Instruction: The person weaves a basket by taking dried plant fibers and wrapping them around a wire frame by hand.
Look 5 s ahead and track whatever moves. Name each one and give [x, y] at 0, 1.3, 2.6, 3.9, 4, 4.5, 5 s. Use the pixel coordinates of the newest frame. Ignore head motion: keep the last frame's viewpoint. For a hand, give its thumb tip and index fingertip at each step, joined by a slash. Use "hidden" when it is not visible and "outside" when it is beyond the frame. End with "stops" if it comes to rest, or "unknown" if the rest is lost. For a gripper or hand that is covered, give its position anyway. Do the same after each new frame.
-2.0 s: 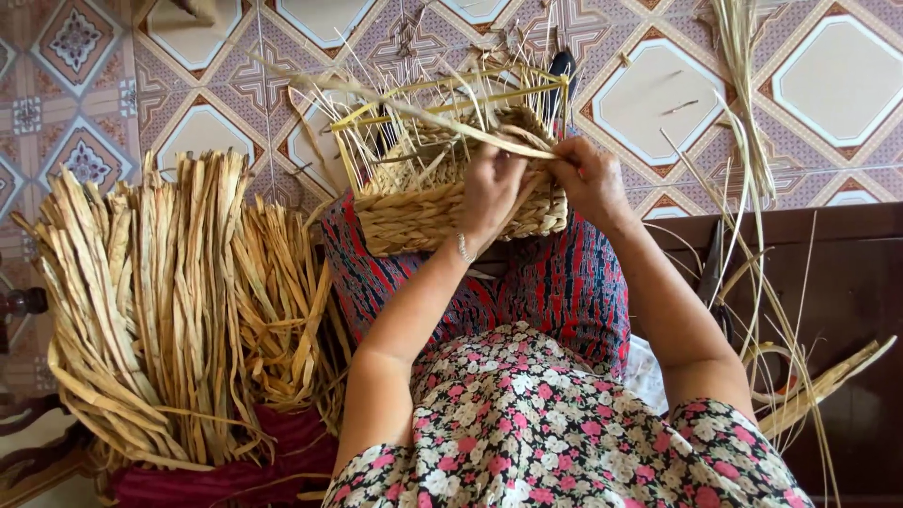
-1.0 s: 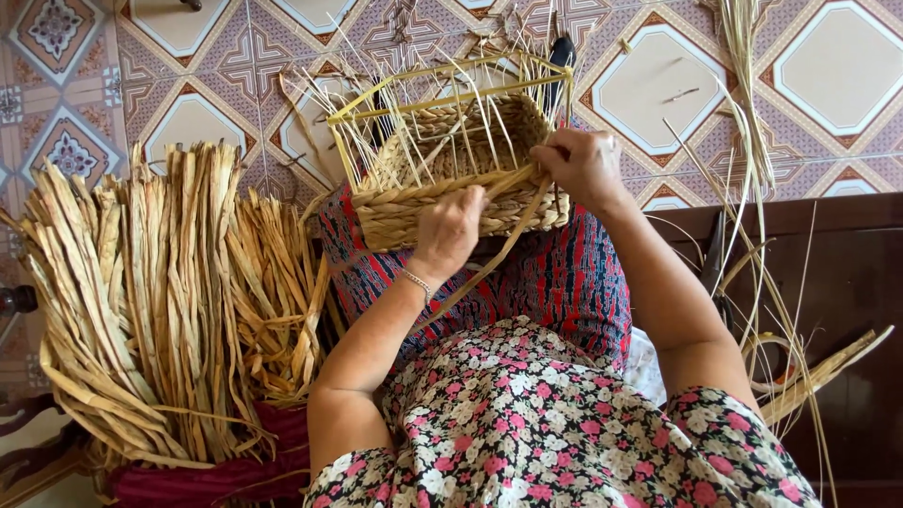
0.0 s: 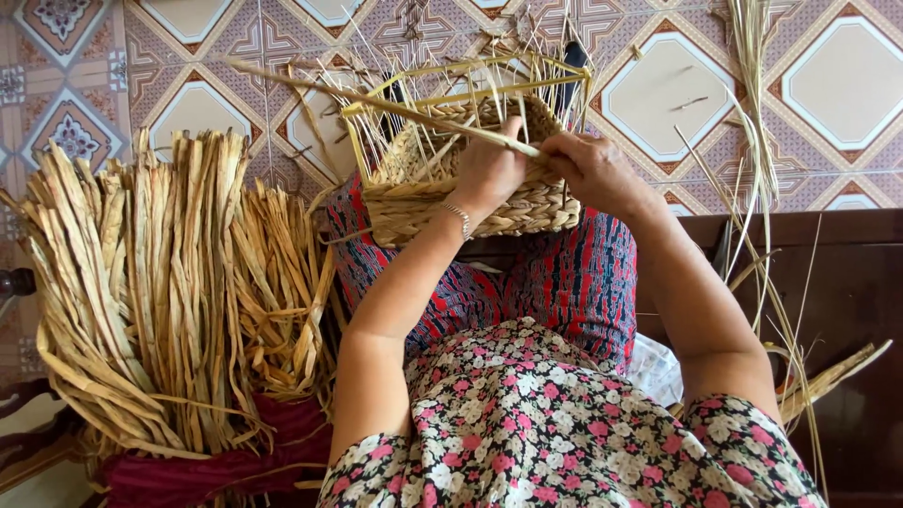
dried fiber strand: [416, 117] [443, 192] [433, 225] [446, 201] [460, 196] [441, 160] [452, 152]
left hand: [533, 141]/[526, 143] [405, 249]/[393, 260] unknown
right hand: [551, 159]/[545, 154] [543, 151]/[543, 151] [551, 159]/[553, 155] [528, 161]/[525, 159] [531, 168]/[526, 164] [535, 168]/[534, 163] [529, 163]/[529, 158]

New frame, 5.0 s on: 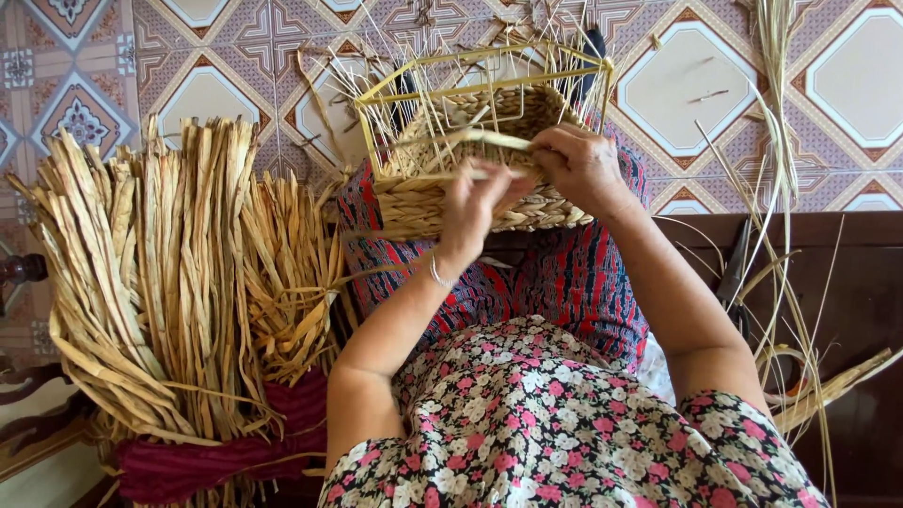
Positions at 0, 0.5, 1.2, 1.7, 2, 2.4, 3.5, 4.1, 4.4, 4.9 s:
dried fiber strand: [459, 138] [477, 225] [472, 207] [432, 175] [439, 176] [417, 148] [362, 202] [420, 187] [390, 200] [457, 71]
left hand: [507, 167]/[510, 172] [466, 171]/[465, 166] [460, 221]/[454, 218] [497, 183]/[497, 176] [502, 159]/[505, 149] [476, 177]/[504, 180] [191, 242]/[202, 240] [468, 209]/[459, 187] [443, 175]/[438, 174] [484, 155]/[490, 148]
right hand: [537, 151]/[537, 145] [530, 151]/[531, 155] [518, 154]/[516, 147] [522, 153]/[525, 146] [527, 149]/[530, 144] [520, 143]/[522, 146] [519, 140]/[527, 149] [508, 149]/[500, 147] [492, 178]/[492, 166] [504, 143]/[514, 125]

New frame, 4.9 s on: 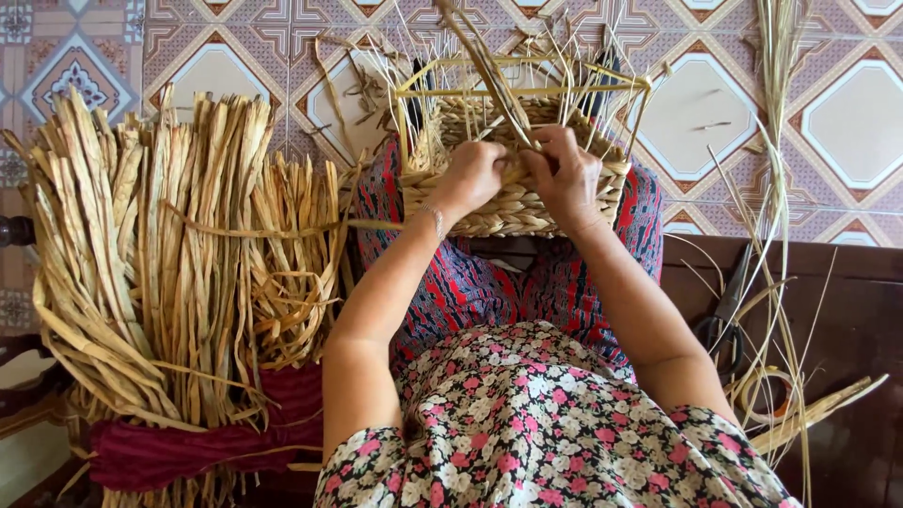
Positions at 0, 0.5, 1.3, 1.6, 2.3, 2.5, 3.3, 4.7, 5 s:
woven basket on wire frame: [514, 148] [519, 145] [513, 141] [518, 143] [511, 143] [513, 147] [534, 148] [528, 141] [529, 141]
dried fiber strand: [487, 73] [556, 69] [588, 112] [546, 150] [520, 164] hidden hidden hidden hidden
left hand: [501, 159]/[508, 153] [517, 150]/[528, 140] [496, 154]/[500, 141] [505, 162]/[502, 142] [491, 178]/[482, 166] [442, 170]/[461, 166] [435, 168]/[449, 189] [465, 187]/[467, 183] [487, 164]/[490, 149]
right hand: [526, 149]/[538, 132] [509, 162]/[527, 158] [533, 153]/[530, 125] [544, 149]/[543, 143] [543, 161]/[542, 154] [615, 157]/[621, 144] [630, 152]/[637, 148] [517, 150]/[515, 147] [519, 152]/[519, 146]

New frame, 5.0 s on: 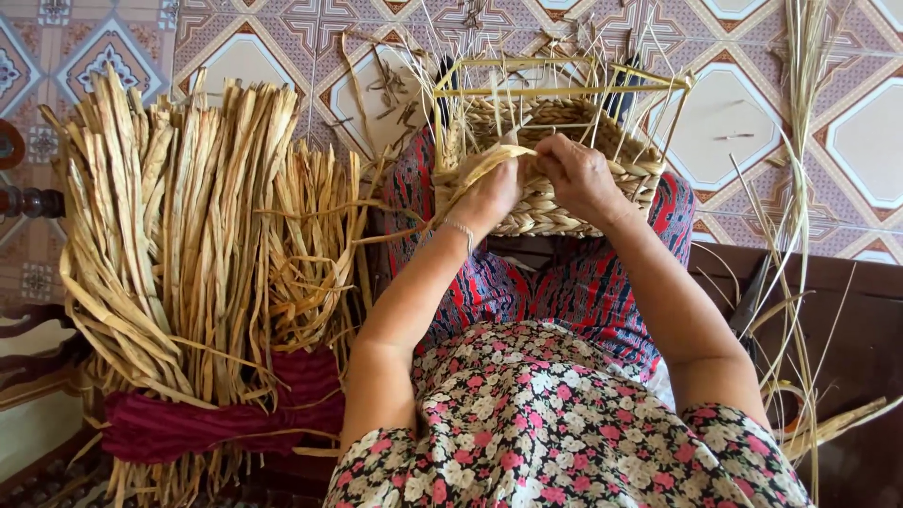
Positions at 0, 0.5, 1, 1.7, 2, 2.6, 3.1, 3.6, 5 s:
woven basket on wire frame: [550, 148] [554, 149] [556, 145] [562, 146] [558, 144] [560, 146] [572, 147] stops
left hand: [506, 168]/[510, 153] [502, 192]/[511, 196] [441, 189]/[439, 186] [500, 217]/[488, 194] [482, 150]/[486, 139] [516, 141]/[513, 142] [502, 186]/[503, 157] [478, 186]/[468, 171] [472, 181]/[494, 189]
right hand: [540, 159]/[540, 153] [527, 151]/[529, 149] [528, 152]/[531, 158] [527, 152]/[522, 146] [518, 169]/[518, 160] [535, 161]/[536, 151] [530, 162]/[527, 157] [529, 143]/[535, 135] [510, 154]/[513, 152]

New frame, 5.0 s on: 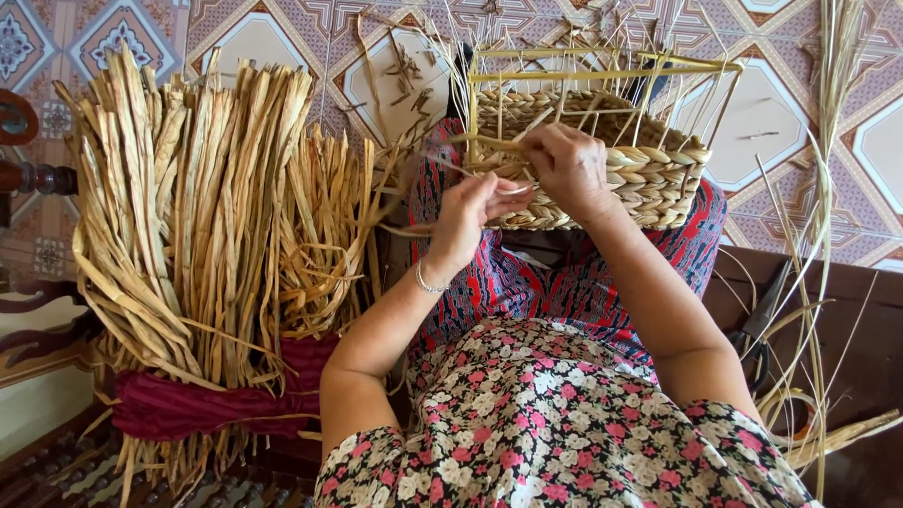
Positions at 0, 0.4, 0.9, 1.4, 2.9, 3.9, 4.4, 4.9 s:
woven basket on wire frame: [590, 144] [588, 141] [591, 142] [585, 142] [573, 152] [581, 146] [580, 149] [538, 166]
long wide dried fiber strand: hidden hidden hidden hidden hidden [276, 127] [315, 153] [348, 174]
left hand: [485, 173]/[507, 181] [460, 169]/[454, 159] [471, 206]/[453, 188] [459, 170]/[453, 166] [400, 150]/[393, 170] [372, 28]/[375, 15] unknown
right hand: [525, 147]/[528, 144] [524, 148]/[534, 154] [513, 150]/[511, 136] [514, 160]/[517, 153] [522, 150]/[520, 150] [522, 160]/[521, 157] [527, 165]/[527, 162] [529, 109]/[531, 61]

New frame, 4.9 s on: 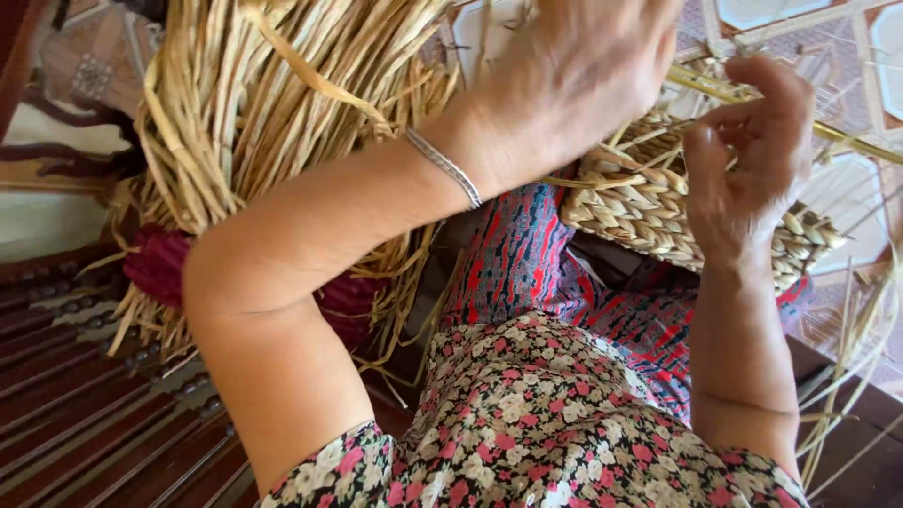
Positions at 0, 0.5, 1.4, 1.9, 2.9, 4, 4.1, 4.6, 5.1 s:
woven basket on wire frame: [698, 190] [724, 188] [728, 193] [731, 186] [720, 185] [711, 181] stops
long wide dried fiber strand: [477, 125] [489, 152] [502, 161] [522, 159] [496, 178] [510, 199] [509, 197] [513, 189] [519, 126]
right hand: [717, 129]/[755, 80] [649, 178]/[659, 167] [641, 157]/[659, 142] [622, 172]/[623, 155] [596, 160]/[605, 160] [610, 161]/[613, 146] [608, 160]/[611, 149] [610, 158]/[616, 144] [597, 156]/[616, 141]

